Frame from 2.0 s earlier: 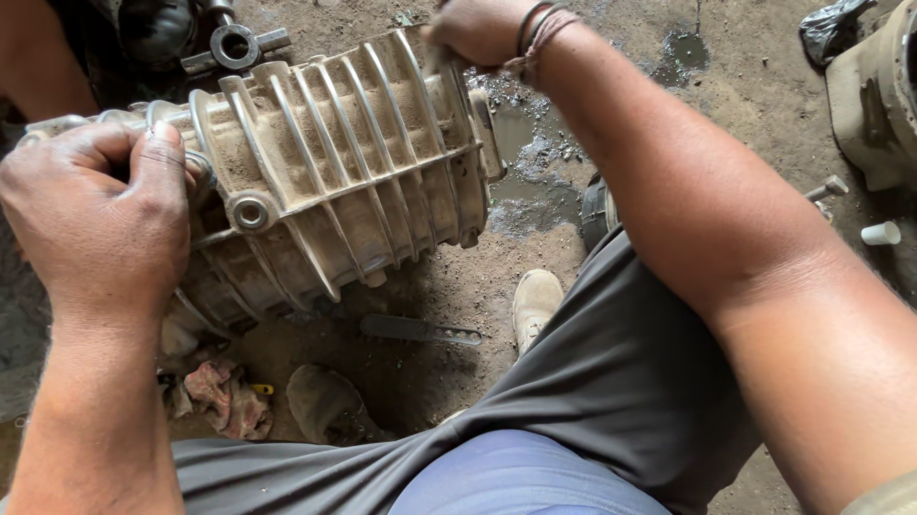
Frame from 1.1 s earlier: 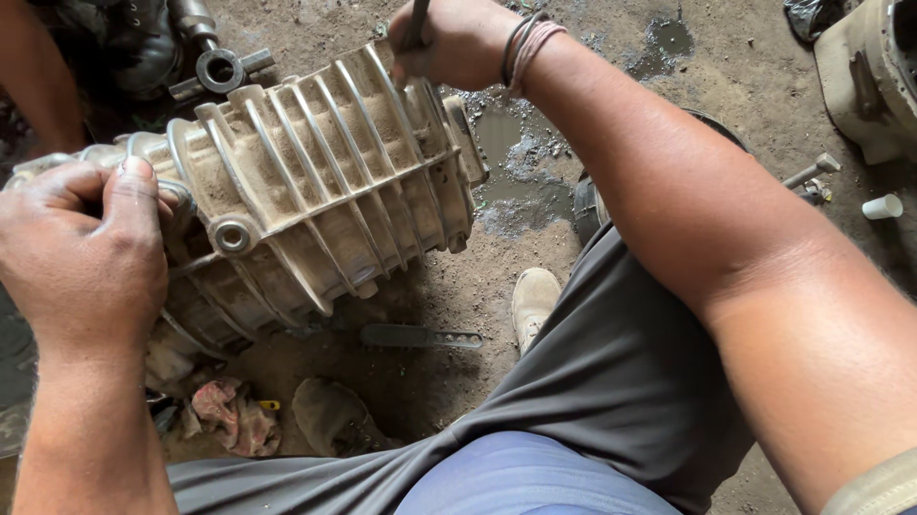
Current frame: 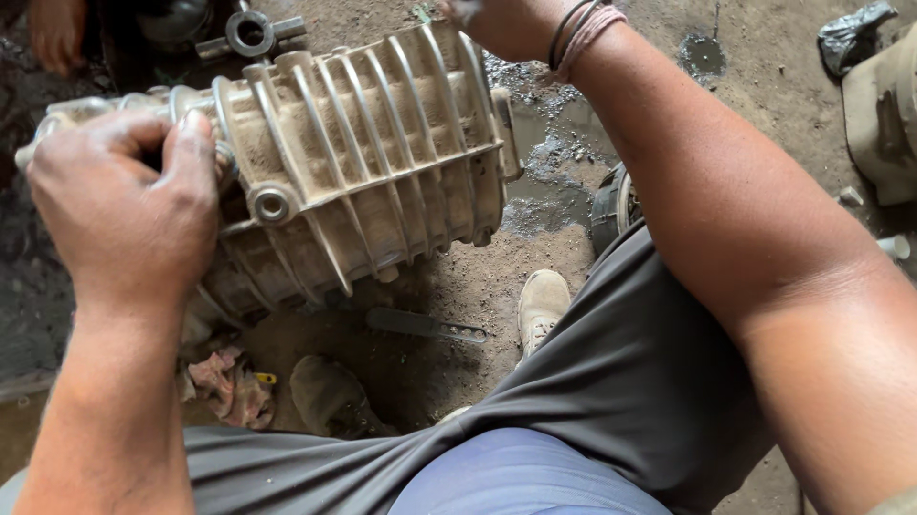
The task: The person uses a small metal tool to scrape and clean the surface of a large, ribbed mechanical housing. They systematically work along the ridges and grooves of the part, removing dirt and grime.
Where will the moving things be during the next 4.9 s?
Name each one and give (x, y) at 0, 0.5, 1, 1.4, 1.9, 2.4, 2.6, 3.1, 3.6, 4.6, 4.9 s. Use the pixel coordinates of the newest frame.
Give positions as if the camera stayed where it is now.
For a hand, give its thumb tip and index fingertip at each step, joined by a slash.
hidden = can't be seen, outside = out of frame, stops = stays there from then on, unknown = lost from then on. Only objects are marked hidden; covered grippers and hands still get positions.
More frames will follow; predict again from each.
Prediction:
thin flat metal scraper: (446, 11) (447, 20) (449, 38) (441, 10) (439, 8) (442, 13) outside (435, 13) (443, 9) (454, 10) (467, 27)
left hand: (180, 147)/(192, 163) (198, 113)/(199, 156) (172, 144)/(188, 142) (165, 127)/(189, 153) (168, 125)/(191, 168) (158, 119)/(186, 165) (162, 121)/(190, 163) (180, 133)/(204, 155) (176, 136)/(202, 153) (175, 128)/(200, 156) (187, 130)/(200, 155)
right hand: (449, 5)/(461, 16) (466, 16)/(482, 40) (457, 33)/(462, 49) (426, 23)/(441, 28) (427, 23)/(430, 22) (427, 26)/(431, 37) (425, 19)/(429, 22) (438, 27)/(439, 47) (451, 25)/(452, 34) (435, 30)/(455, 42) (453, 57)/(464, 59)

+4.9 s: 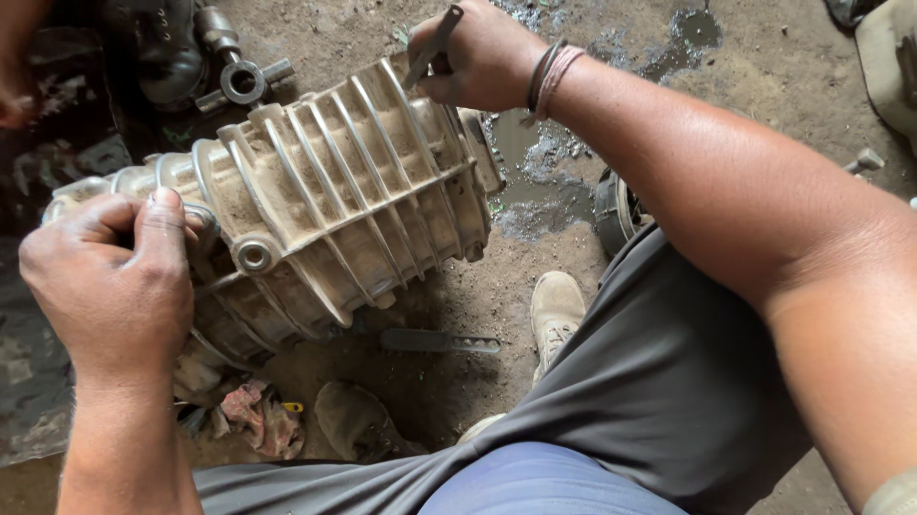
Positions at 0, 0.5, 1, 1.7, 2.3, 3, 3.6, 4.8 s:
ribbed metal gearbox housing: (287, 233) (279, 237) (280, 238) (285, 235) (287, 238) (280, 242) (272, 260) (267, 262)
thin flat metal scraper: (431, 49) (460, 82) (455, 88) (433, 68) (430, 54) (417, 61) (453, 102) (427, 129)
left hand: (166, 199)/(183, 219) (174, 207)/(180, 220) (173, 213)/(180, 225) (173, 201)/(188, 226) (167, 207)/(185, 228) (175, 203)/(185, 226) (182, 212)/(191, 235) (186, 212)/(196, 245)
right hand: (422, 80)/(433, 80) (432, 89)/(462, 95) (438, 104)/(459, 109) (431, 64)/(457, 83) (416, 50)/(436, 70) (420, 55)/(452, 80) (449, 78)/(467, 102) (406, 107)/(421, 128)

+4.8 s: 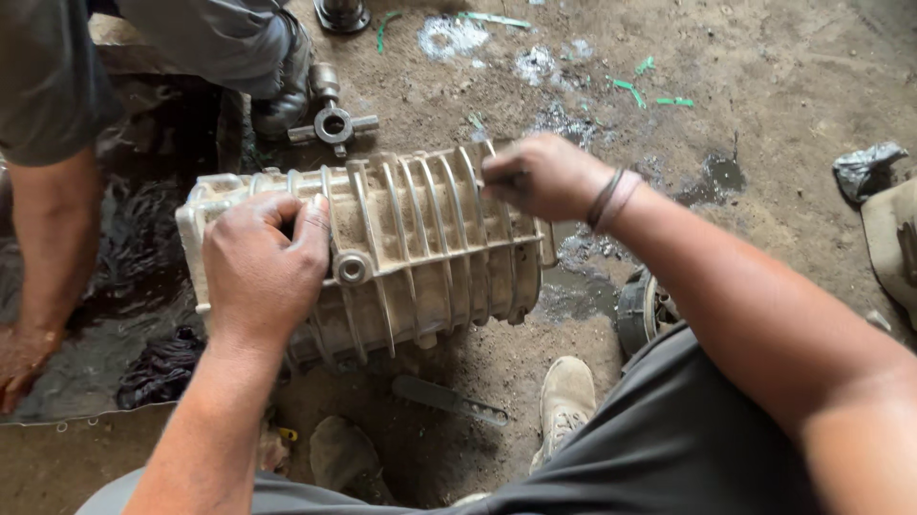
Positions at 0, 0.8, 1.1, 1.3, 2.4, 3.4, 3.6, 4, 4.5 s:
thin flat metal scraper: (504, 179) (509, 166) (501, 174) (502, 148) (508, 137) (464, 156) (503, 117) (472, 131) (490, 101)
right hand: (492, 158)/(499, 177) (490, 164)/(499, 175) (485, 169)/(498, 178) (494, 150)/(510, 167) (493, 151)/(500, 170) (483, 153)/(489, 171) (484, 140)/(487, 165) (496, 122)/(495, 140) (503, 122)/(511, 137)

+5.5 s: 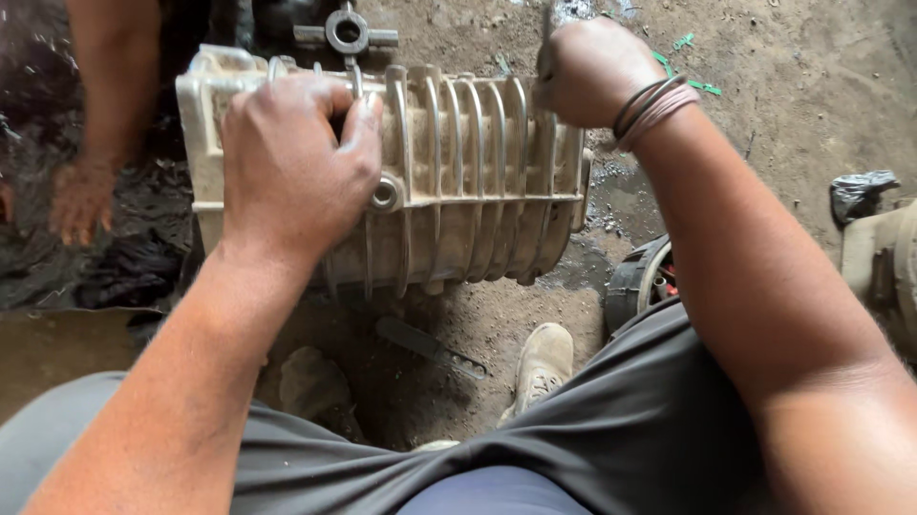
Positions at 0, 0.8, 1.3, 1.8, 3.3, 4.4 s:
ribbed metal gearbox housing: (387, 177) (366, 185) (366, 183) (365, 182) (423, 183) (426, 183)
thin flat metal scraper: (546, 50) (539, 50) (533, 56) (531, 65) (547, 58) (545, 38)
left hand: (363, 103)/(352, 158) (366, 94)/(359, 140) (362, 90)/(359, 147) (360, 89)/(359, 145) (338, 116)/(340, 143) (344, 120)/(346, 144)
right hand: (547, 90)/(559, 93) (537, 77)/(555, 75) (538, 75)/(553, 77) (539, 69)/(548, 78) (544, 71)/(551, 104) (540, 69)/(548, 95)

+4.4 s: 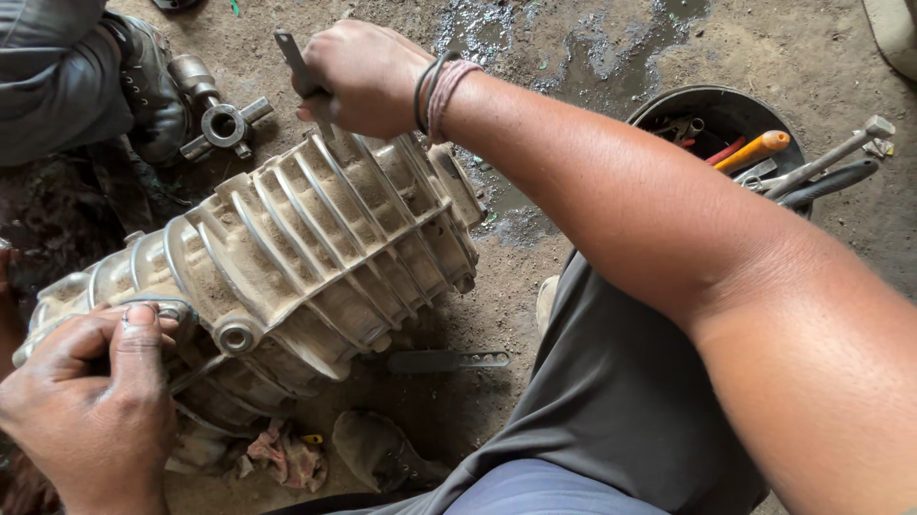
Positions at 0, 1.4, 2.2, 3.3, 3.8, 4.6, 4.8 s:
ribbed metal gearbox housing: (269, 298) (264, 299) (238, 314) (223, 332) stops
thin flat metal scraper: (307, 84) (342, 123) (369, 154) (398, 154) (381, 162) (387, 198) (388, 186)
left hand: (139, 313)/(161, 326) (138, 311)/(160, 321) (136, 301)/(141, 318) (127, 300)/(138, 317) (128, 296)/(149, 320) (124, 295)/(140, 306) (123, 295)/(146, 311)
right hand: (327, 112)/(350, 130) (344, 143)/(360, 148) (354, 164)/(375, 183) (375, 180)/(390, 189) (364, 181)/(389, 188) (376, 190)/(397, 196) (364, 194)/(381, 201)

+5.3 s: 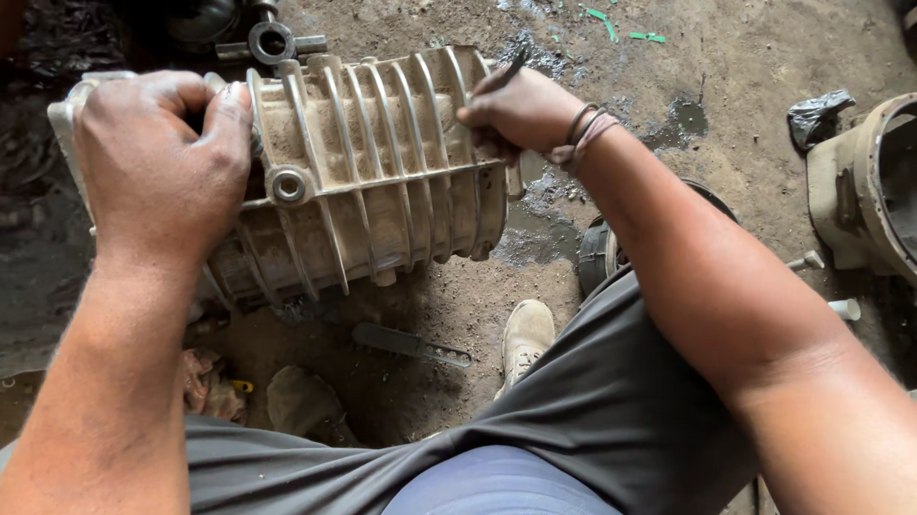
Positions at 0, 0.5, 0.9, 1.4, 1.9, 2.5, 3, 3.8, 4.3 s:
ribbed metal gearbox housing: (302, 176) (307, 168) (316, 158) (315, 161) (318, 164) (309, 176) (293, 177) (268, 200) (266, 197)
thin flat metal scraper: (494, 84) (481, 71) (460, 67) (478, 52) (477, 58) (471, 65) (470, 67) (481, 59) (482, 144)
left hand: (236, 85)/(236, 116) (229, 77)/(229, 117) (227, 85)/(228, 105) (228, 85)/(226, 120) (226, 94)/(232, 116) (241, 84)/(243, 123) (244, 87)/(247, 127) (216, 97)/(247, 122) (200, 93)/(234, 115)
right hand: (460, 114)/(467, 134) (465, 97)/(469, 108) (460, 87)/(469, 105) (465, 85)/(469, 101) (468, 80)/(477, 100) (473, 80)/(485, 93) (478, 75)/(486, 86) (463, 97)/(477, 111) (448, 122)/(470, 134)

